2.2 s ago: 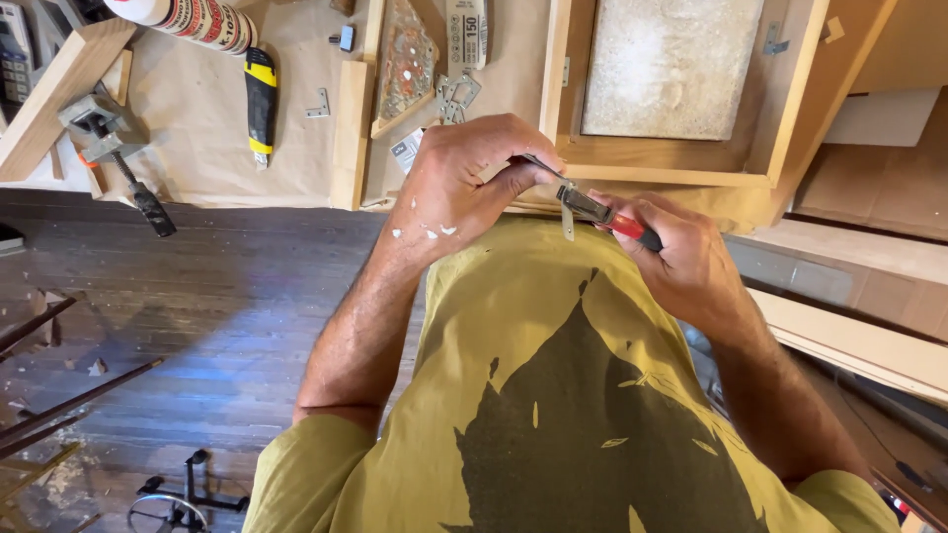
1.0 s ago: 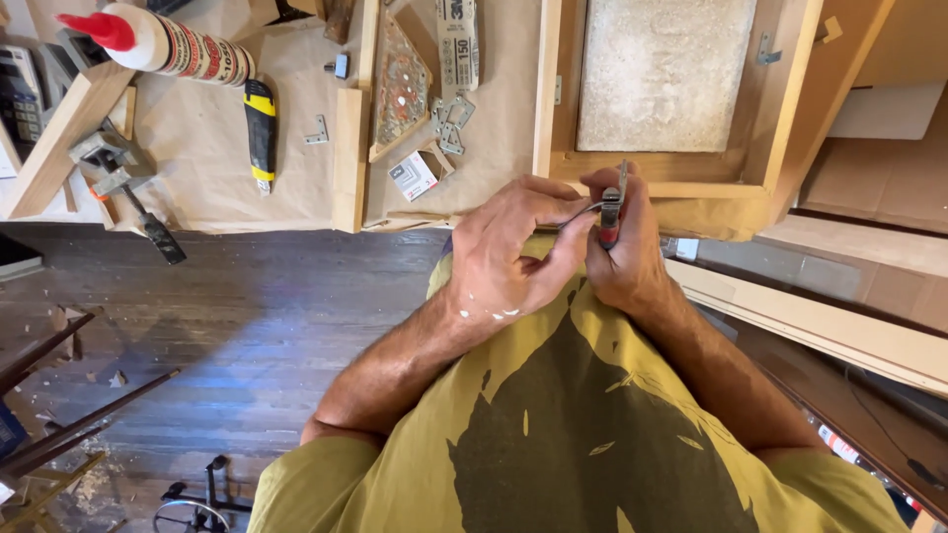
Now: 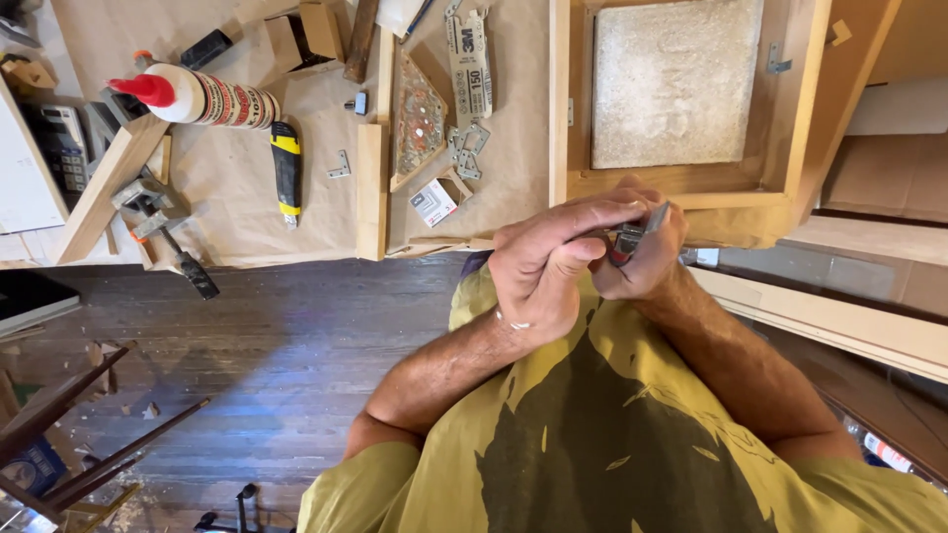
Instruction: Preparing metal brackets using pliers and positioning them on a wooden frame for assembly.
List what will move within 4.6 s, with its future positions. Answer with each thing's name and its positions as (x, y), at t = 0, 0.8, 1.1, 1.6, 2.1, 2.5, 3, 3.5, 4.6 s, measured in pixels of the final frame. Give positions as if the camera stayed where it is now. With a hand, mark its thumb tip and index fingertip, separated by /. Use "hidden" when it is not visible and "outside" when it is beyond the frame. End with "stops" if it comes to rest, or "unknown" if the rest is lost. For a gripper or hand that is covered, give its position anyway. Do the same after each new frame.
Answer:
red-handled pliers: (624, 247) (590, 286) (611, 397) (615, 412) (622, 433) (619, 448) (601, 385) (643, 422) (634, 472)
metal corner bracket: (649, 224) (596, 274) (638, 437) (633, 452) (647, 475) (643, 490) (626, 420) (666, 453) (652, 505)
left hand: (588, 242)/(631, 207) (545, 270)/(589, 265) (559, 394)/(610, 405) (565, 407)/(617, 431) (587, 421)/(630, 429) (585, 420)/(627, 435) (561, 380)/(617, 381) (581, 404)/(635, 411) (577, 446)/(616, 450)
right hand: (599, 237)/(609, 222) (555, 317)/(552, 258) (570, 396)/(559, 376) (596, 381)/(584, 388) (585, 416)/(601, 412) (591, 431)/(583, 413) (573, 364)/(611, 367) (582, 342)/(618, 341) (565, 417)/(610, 413)

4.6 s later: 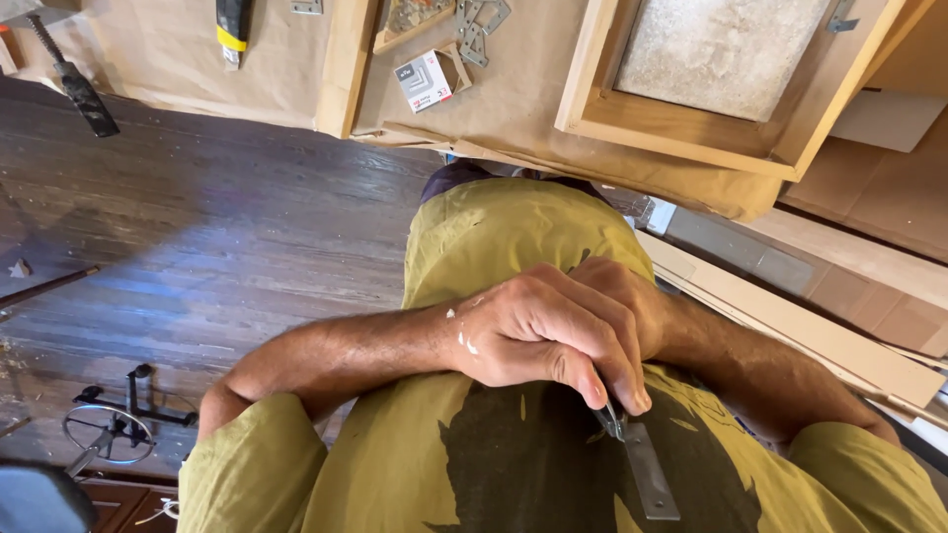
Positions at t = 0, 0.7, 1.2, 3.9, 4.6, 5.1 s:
red-handled pliers: (607, 419) (616, 412) (613, 225) (658, 208) (657, 203) (658, 200)
metal corner bracket: (641, 459) (650, 453) (565, 232) outside hidden hidden
left hand: (602, 394)/(635, 402) (630, 394)/(655, 398) (568, 272)/(582, 173) outside (540, 7)/(549, 14) unknown
right hand: (544, 355)/(594, 358) (586, 370)/(600, 375) (602, 210)/(614, 201) (652, 221)/(660, 213) (652, 214)/(658, 209) (648, 213)/(656, 214)

